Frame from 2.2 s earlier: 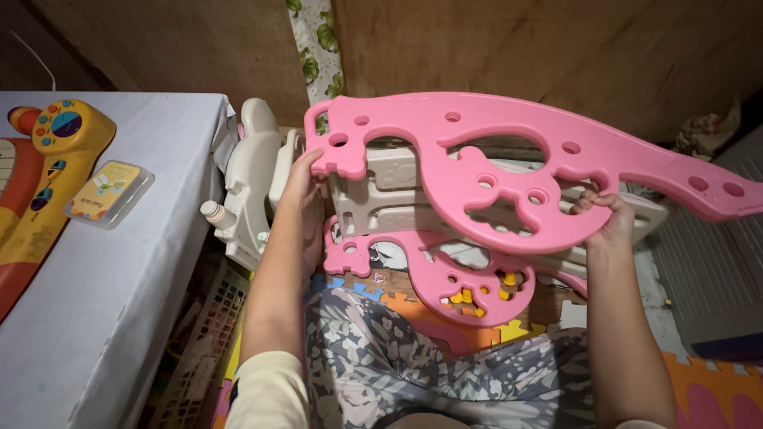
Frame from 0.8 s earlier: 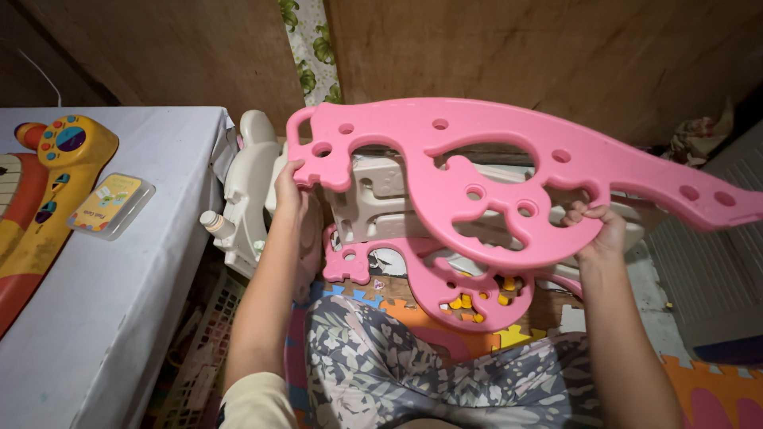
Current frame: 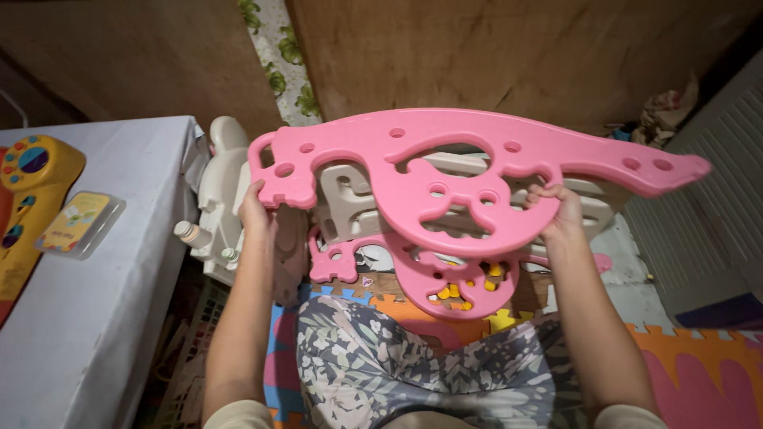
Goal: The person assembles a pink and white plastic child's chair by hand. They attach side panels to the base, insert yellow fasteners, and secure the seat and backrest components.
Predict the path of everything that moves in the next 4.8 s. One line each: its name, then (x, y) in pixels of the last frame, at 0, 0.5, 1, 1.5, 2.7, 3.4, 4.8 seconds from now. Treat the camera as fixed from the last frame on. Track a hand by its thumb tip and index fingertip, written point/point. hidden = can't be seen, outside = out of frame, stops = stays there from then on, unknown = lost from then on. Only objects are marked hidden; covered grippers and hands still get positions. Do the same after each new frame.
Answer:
pink side panel: (464, 185) (457, 181) (456, 185) (465, 186) (461, 195) (467, 199) (482, 205)
left hand: (261, 177)/(264, 178) (263, 179)/(247, 187) (438, 169)/(423, 151) (439, 162)/(425, 166) (431, 169)/(423, 169) (430, 162)/(425, 154) (418, 184)/(404, 143)
right hand: (546, 191)/(540, 176) (540, 186)/(533, 177) (537, 189)/(534, 179) (548, 188)/(542, 181) (546, 201)/(545, 194) (544, 195)/(547, 196) (463, 245)/(464, 235)

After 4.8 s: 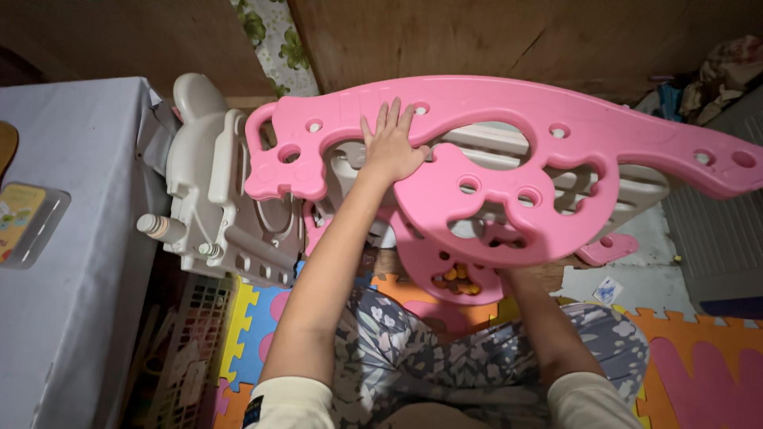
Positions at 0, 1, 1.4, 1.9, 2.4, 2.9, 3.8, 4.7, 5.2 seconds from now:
yellow plastic fastener: hidden (665, 194) (561, 124) (553, 127) stops
right hand: (474, 219)/(474, 207) (666, 202)/(657, 184) (551, 133)/(560, 115) (554, 123)/(555, 114) (556, 128)/(566, 117) (557, 129)/(564, 117) (551, 120)/(562, 125) (546, 123)/(562, 129) (548, 135)/(556, 124)

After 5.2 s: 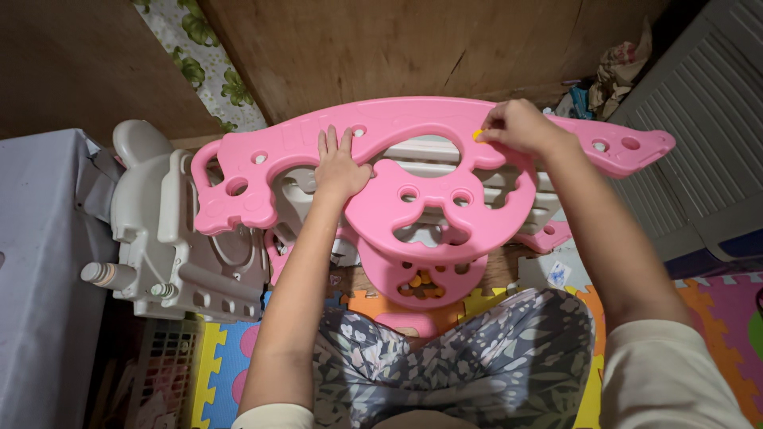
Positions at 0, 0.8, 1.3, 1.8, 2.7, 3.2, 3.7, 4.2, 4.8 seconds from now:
yellow plastic fastener: hidden hidden hidden hidden hidden hidden (508, 252) (462, 143) (371, 121)
left hand: (373, 174)/(347, 127) (374, 174)/(348, 128) (375, 173)/(350, 128) (378, 171)/(352, 126) (359, 166)/(335, 157) (349, 161)/(321, 171) (352, 157)/(351, 159) (356, 146)/(358, 146) (356, 151)/(366, 156)
right hand: (480, 140)/(486, 129) (473, 133)/(489, 139) (474, 128)/(492, 140) (478, 126)/(490, 134) (459, 215)/(454, 219) (437, 227)/(435, 220) (496, 245)/(497, 240) (468, 152)/(457, 142) (371, 133)/(365, 122)

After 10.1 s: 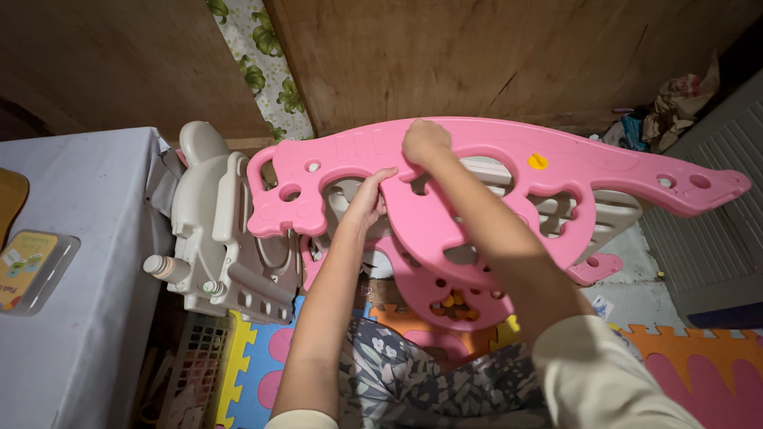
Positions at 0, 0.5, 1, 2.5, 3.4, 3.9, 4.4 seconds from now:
right hand: (412, 139)/(416, 141) (406, 156)/(411, 144) (413, 141)/(417, 144) (415, 153)/(415, 140) (406, 149)/(420, 145) stops

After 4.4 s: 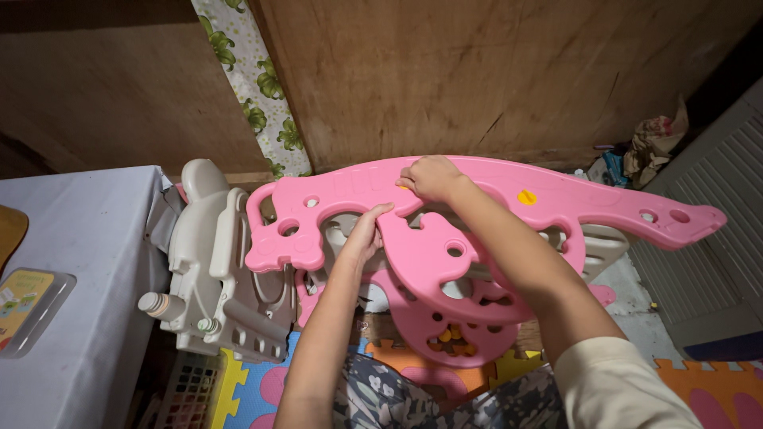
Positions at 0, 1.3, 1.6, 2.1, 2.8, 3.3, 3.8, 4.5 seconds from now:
pink side panel: (479, 243) (475, 234) (473, 232) (471, 230) (478, 229) (479, 163) (471, 160) (455, 166)
white ribbed plastic base: (472, 271) (472, 271) (472, 271) (468, 265) (468, 256) (465, 229) (462, 245) (456, 241)
pink side panel: (454, 319) (454, 319) (454, 319) (457, 314) (457, 313) (463, 305) (482, 323) (475, 304)
left hand: (389, 205)/(399, 211) (384, 200)/(394, 210) (383, 205)/(391, 208) (320, 255)/(305, 258) (319, 234)/(303, 225) (320, 199)/(293, 200) (325, 219)/(312, 223) (330, 234)/(323, 227)
right hand: (398, 184)/(409, 183) (615, 220)/(612, 236) (592, 244)/(617, 231) (586, 234)/(605, 220) (590, 229)/(604, 229) (595, 189)/(625, 205) (585, 201)/(625, 211) (566, 223)/(585, 211)

